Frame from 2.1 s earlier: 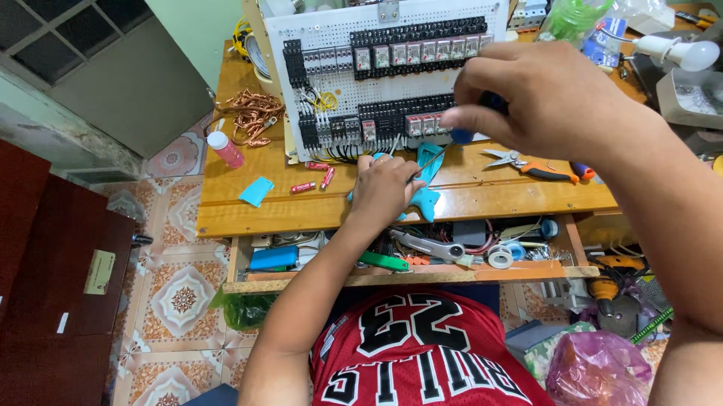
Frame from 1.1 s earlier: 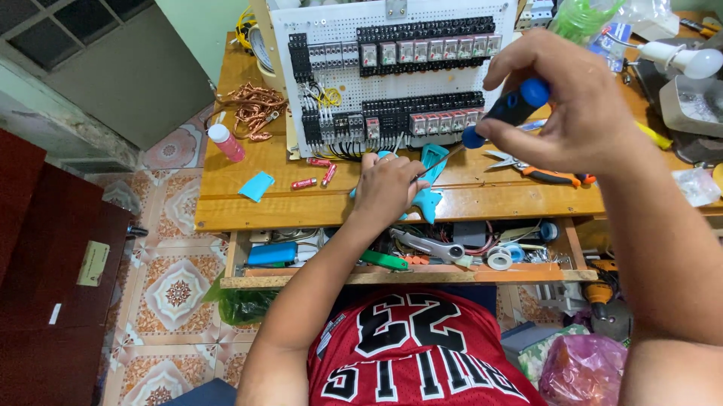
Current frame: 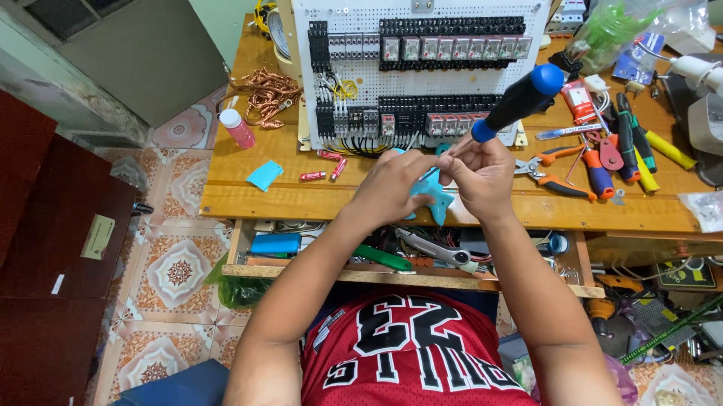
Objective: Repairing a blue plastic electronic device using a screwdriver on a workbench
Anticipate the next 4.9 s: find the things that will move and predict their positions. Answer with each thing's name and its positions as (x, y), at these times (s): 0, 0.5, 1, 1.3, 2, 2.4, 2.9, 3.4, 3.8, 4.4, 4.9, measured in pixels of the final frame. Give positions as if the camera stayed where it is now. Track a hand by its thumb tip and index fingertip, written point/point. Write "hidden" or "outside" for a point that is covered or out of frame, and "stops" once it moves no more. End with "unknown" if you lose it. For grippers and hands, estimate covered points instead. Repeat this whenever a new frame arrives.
blue and black screwdriver: (483, 131) (486, 140) (493, 140) (493, 140) (495, 154) (508, 176) (582, 151) (608, 130) (711, 185) outside (569, 208)
blue plastic dolphin bubble gun: (424, 187) (426, 187) (427, 189) (427, 189) (429, 190) (432, 190) (434, 183) (444, 168) (418, 170) (425, 176) (425, 176)
left hand: (436, 203)/(440, 164) (431, 206)/(428, 174) (433, 207)/(432, 175) (432, 207)/(431, 176) (435, 206)/(433, 174) (432, 206)/(435, 176) (433, 205)/(429, 165) (447, 180)/(446, 178) (489, 178)/(482, 182) (513, 180)/(511, 181) (403, 206)/(387, 146)
right hand: (440, 158)/(449, 152) (442, 159)/(451, 154) (449, 161)/(456, 157) (456, 160)/(456, 159) (455, 168)/(456, 165) (465, 171)/(457, 176) (523, 159)/(511, 168) (538, 148)/(532, 153) (691, 186)/(681, 185) (698, 250)/(694, 252) (595, 208)/(576, 206)

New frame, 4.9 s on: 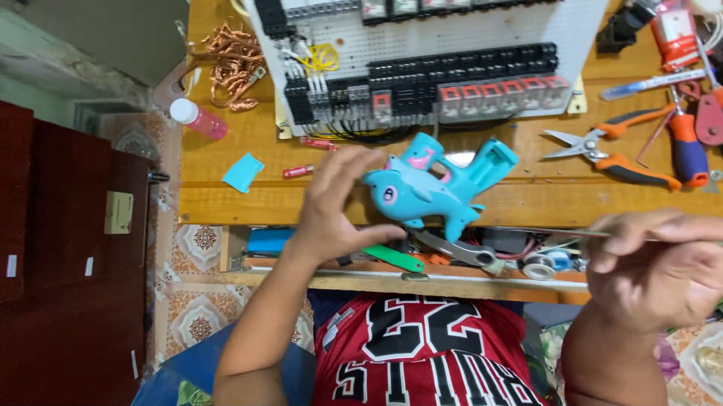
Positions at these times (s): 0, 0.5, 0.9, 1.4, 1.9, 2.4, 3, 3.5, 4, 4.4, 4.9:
blue and black screwdriver: (644, 238) (516, 208) (496, 211) (417, 173) (392, 194) (381, 221) (355, 251) (351, 248) (359, 248) (351, 255) (345, 263)
blue plastic dolphin bubble gun: (435, 189) (419, 177) (410, 180) (409, 181) (416, 193) (423, 188) (423, 186) (424, 184) (426, 185) (426, 184) (423, 190)
left hand: (404, 234)/(380, 155) (406, 215)/(375, 161) (397, 223)/(370, 164) (384, 184)/(378, 150) (373, 176)/(375, 170) (373, 182)/(373, 178) (372, 183)/(370, 180) (374, 181)/(373, 179) stops
right hand: (689, 248)/(655, 236) (513, 211)/(498, 204) (440, 208)/(423, 192) (368, 191)/(368, 186) (365, 217)/(354, 193) (352, 175)/(422, 123) (371, 255)/(343, 207) (349, 234)/(348, 200) (311, 227)/(342, 189) (352, 241)/(303, 200) (370, 292)/(329, 244)

